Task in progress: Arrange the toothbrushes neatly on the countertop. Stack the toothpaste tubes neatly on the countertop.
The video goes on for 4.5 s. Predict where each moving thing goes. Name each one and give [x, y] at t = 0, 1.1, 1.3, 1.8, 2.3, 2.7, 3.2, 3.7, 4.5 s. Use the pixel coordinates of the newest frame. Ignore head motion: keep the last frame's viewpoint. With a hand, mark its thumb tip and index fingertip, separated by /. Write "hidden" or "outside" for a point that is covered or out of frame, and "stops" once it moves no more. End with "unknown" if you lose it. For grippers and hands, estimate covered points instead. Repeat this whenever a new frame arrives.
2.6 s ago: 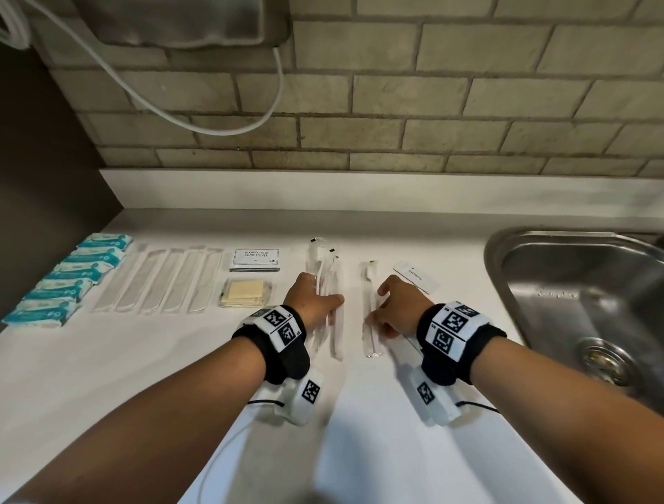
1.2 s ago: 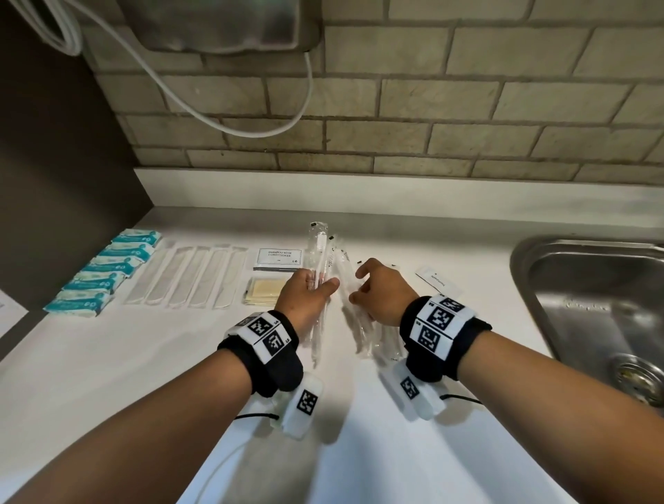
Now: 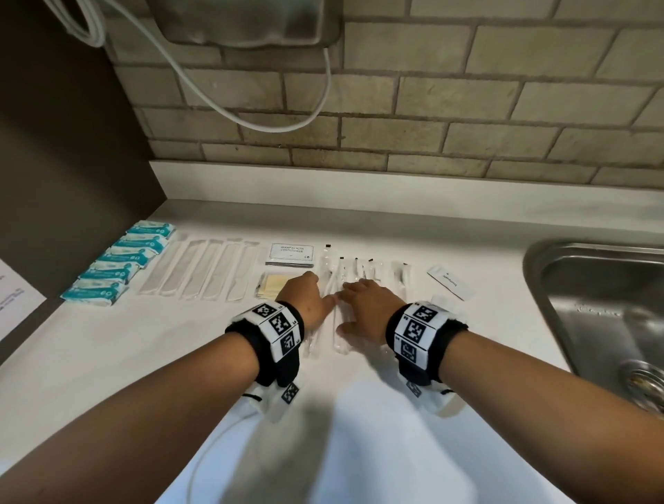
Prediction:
toothbrush in clear wrapper: [324, 286] [336, 290] [332, 294] [334, 289] [330, 288] [331, 287] [341, 271] stops
toothbrush in clear wrapper: [340, 303] [360, 297] [356, 300] [357, 299] [358, 298] [360, 299] [360, 271] stops
toothbrush in clear wrapper: [357, 279] [372, 279] [372, 279] [376, 277] [375, 276] [378, 275] stops
toothbrush in clear wrapper: [372, 274] [387, 277] [386, 277] [390, 275] [389, 274] [391, 274] [446, 337] stops
white toothpaste sachet: hidden hidden hidden hidden hidden hidden [468, 339] [468, 339] [467, 310]
left hand: [335, 294]/[317, 282] [334, 330]/[337, 313] [335, 339]/[332, 319] [335, 331]/[335, 311] [337, 329]/[334, 306] [341, 328]/[336, 304] [410, 306]/[410, 295] [479, 325]/[456, 308] [466, 310]/[462, 304]
right hand: [336, 327]/[334, 291] [356, 327]/[362, 295] [353, 328]/[359, 294] [355, 324]/[362, 289] [359, 324]/[365, 293] [361, 322]/[367, 288] [437, 292]/[432, 284] [461, 290]/[471, 293] [467, 310]/[474, 296]

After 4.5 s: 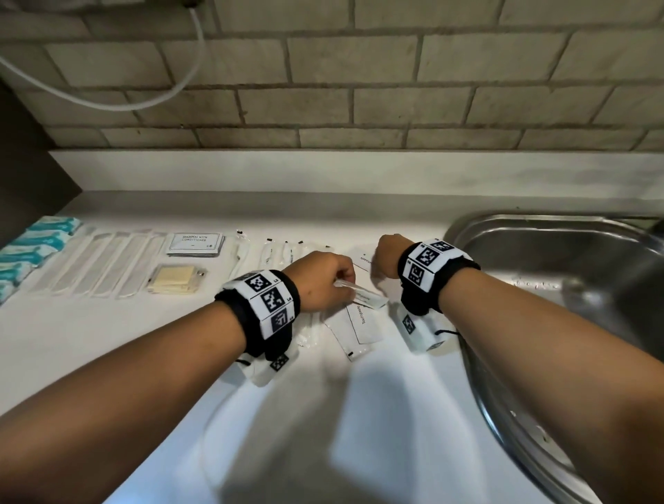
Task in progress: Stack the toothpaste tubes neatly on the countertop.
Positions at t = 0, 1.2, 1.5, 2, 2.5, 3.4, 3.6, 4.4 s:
white toothpaste sachet: [366, 262] [343, 279] [336, 301] [307, 274] [308, 282] [292, 273] [294, 276] [299, 293]
white toothpaste sachet: [362, 294] [325, 292] [330, 300] [310, 271] [311, 280] [296, 270] [298, 273] [303, 288]
white toothpaste sachet: [347, 335] [347, 335] [347, 335] [347, 335] [347, 335] [332, 341] [334, 342] [345, 383]
left hand: [356, 295]/[352, 289] [306, 271]/[321, 274] [321, 266]/[327, 281] [289, 254]/[301, 263] [293, 268]/[304, 260] [282, 265]/[286, 257] [284, 267]/[289, 260] [291, 280]/[296, 272]
right hand: [376, 293]/[386, 278] [349, 272]/[347, 259] [329, 289]/[327, 272] [363, 308]/[349, 292] [368, 277]/[357, 270] [331, 331]/[335, 297] [329, 343]/[335, 312] [361, 371]/[318, 364]

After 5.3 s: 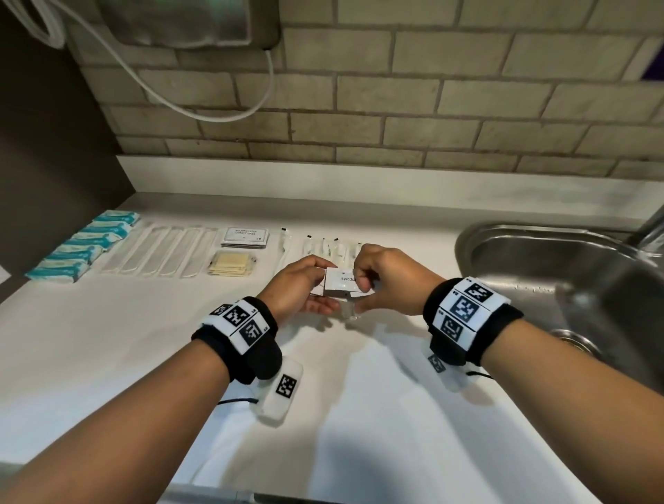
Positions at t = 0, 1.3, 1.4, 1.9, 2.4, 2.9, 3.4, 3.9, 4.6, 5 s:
white toothpaste sachet: [340, 283] [199, 233] [192, 234] [161, 245] [191, 296] [189, 307] [200, 307] [192, 307] [194, 301] [207, 289]
white toothpaste sachet: [340, 283] [197, 235] [190, 236] [161, 245] [191, 296] [189, 307] [200, 307] [192, 307] [194, 301] [207, 289]
white toothpaste sachet: [344, 281] [218, 203] [203, 204] [158, 220] [180, 294] [180, 306] [193, 306] [185, 307] [189, 301] [202, 288]
left hand: [322, 273]/[338, 273] [201, 239]/[198, 218] [193, 240]/[192, 217] [165, 227]/[191, 228] [183, 294]/[195, 288] [186, 304]/[186, 301] [191, 315]/[199, 307] [178, 307]/[180, 302] [182, 300]/[180, 286] [197, 289]/[191, 277]
right hand: [359, 314]/[368, 290] [234, 223]/[229, 221] [223, 228]/[215, 218] [178, 233]/[180, 244] [201, 301]/[212, 285] [194, 310]/[206, 292] [201, 316]/[213, 311] [213, 310]/[212, 302] [219, 308]/[214, 298] [229, 294]/[234, 282]

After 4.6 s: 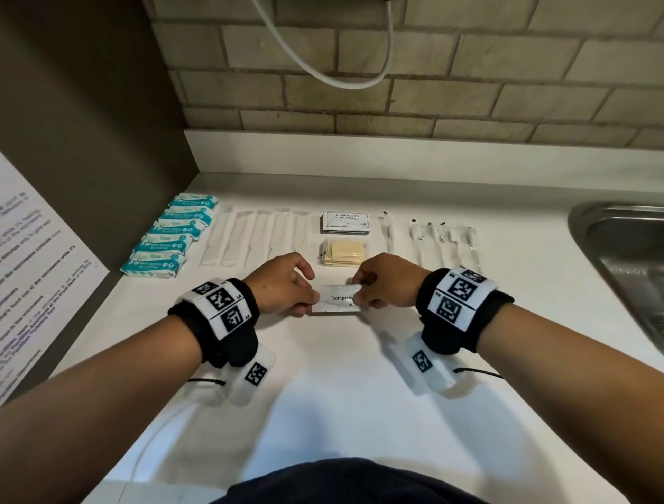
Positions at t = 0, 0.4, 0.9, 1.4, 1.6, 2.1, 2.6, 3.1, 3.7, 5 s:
toothbrush in clear wrapper: [418, 247] [418, 247] [418, 247] [418, 247] [418, 247] [418, 247] [418, 247] [418, 247] [422, 245] [428, 262]
toothbrush in clear wrapper: [437, 250] [437, 250] [437, 250] [437, 250] [437, 250] [437, 250] [437, 250] [437, 250] [447, 241] [450, 260]
toothbrush in clear wrapper: [450, 251] [450, 251] [450, 251] [450, 251] [450, 251] [450, 251] [450, 251] [450, 251] [466, 242] [494, 241]
toothbrush in clear wrapper: [471, 254] [471, 254] [471, 254] [471, 254] [471, 254] [471, 254] [471, 254] [471, 254] [511, 265] [511, 250]
white toothpaste sachet: [336, 298] [340, 283] [337, 284] [341, 286] [340, 283] [338, 282] [336, 280] [341, 282] [347, 284] hidden
white toothpaste sachet: [336, 298] [340, 283] [337, 284] [341, 286] [340, 283] [338, 282] [336, 280] [341, 282] [347, 284] hidden
white toothpaste sachet: [336, 298] [340, 283] [337, 284] [341, 286] [340, 283] [338, 282] [336, 280] [341, 282] [347, 284] hidden
left hand: [318, 297]/[310, 281] [324, 283]/[313, 269] [325, 282]/[322, 272] [336, 300]/[333, 268] [330, 297]/[332, 279] [329, 294]/[329, 274] [333, 294]/[326, 269] [426, 252]/[421, 238] [493, 298]/[478, 268] [440, 281]/[425, 262]
right hand: [360, 305]/[357, 294] [364, 288]/[368, 275] [350, 283]/[356, 268] [353, 302]/[360, 285] [350, 300]/[359, 284] [348, 296]/[355, 283] [352, 295]/[354, 276] [465, 246]/[450, 239] [508, 282]/[495, 256] [464, 285]/[451, 267]

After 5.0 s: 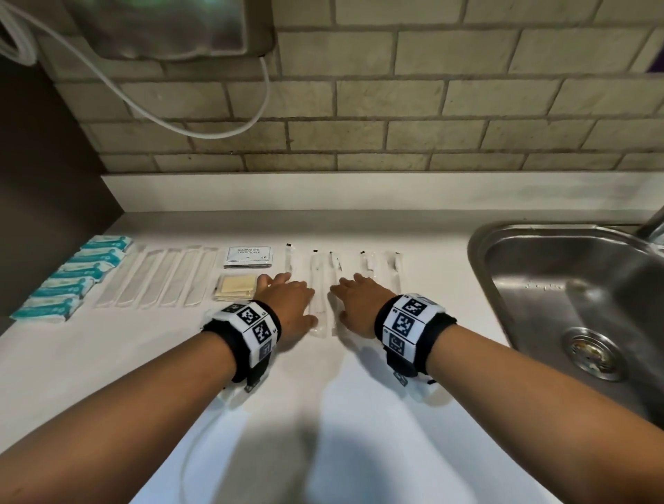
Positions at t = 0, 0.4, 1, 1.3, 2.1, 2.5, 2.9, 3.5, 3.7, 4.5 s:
toothbrush in clear wrapper: [288, 268] [288, 268] [288, 268] [288, 268] [277, 281] [272, 267] stops
toothbrush in clear wrapper: [316, 292] [312, 291] [310, 289] [307, 288] [298, 286] [291, 285] [289, 284] [276, 282] [293, 264] [293, 264]
toothbrush in clear wrapper: [335, 290] [334, 289] [334, 288] [335, 288] [331, 267] [331, 267] [331, 267] [331, 267] [333, 290] [337, 284]
toothbrush in clear wrapper: [367, 271] [367, 271] [367, 271] [367, 271] [367, 271] [367, 271] [367, 271] [367, 271] [367, 271] [359, 283]
left hand: [320, 311]/[314, 293] [317, 313]/[307, 304] [318, 310]/[319, 291] [316, 308]/[314, 291] [297, 308]/[295, 292] [294, 309]/[292, 293] [295, 308]/[290, 295] [299, 302]/[296, 285] [327, 292]/[324, 270] [351, 312]/[345, 294]
right hand: [343, 315]/[337, 296] [336, 316]/[340, 301] [335, 315]/[335, 294] [333, 316]/[335, 294] [314, 319]/[312, 297] [309, 310]/[308, 286] [308, 313]/[307, 290] [311, 307]/[307, 284] [337, 296]/[334, 273] [368, 319]/[365, 303]

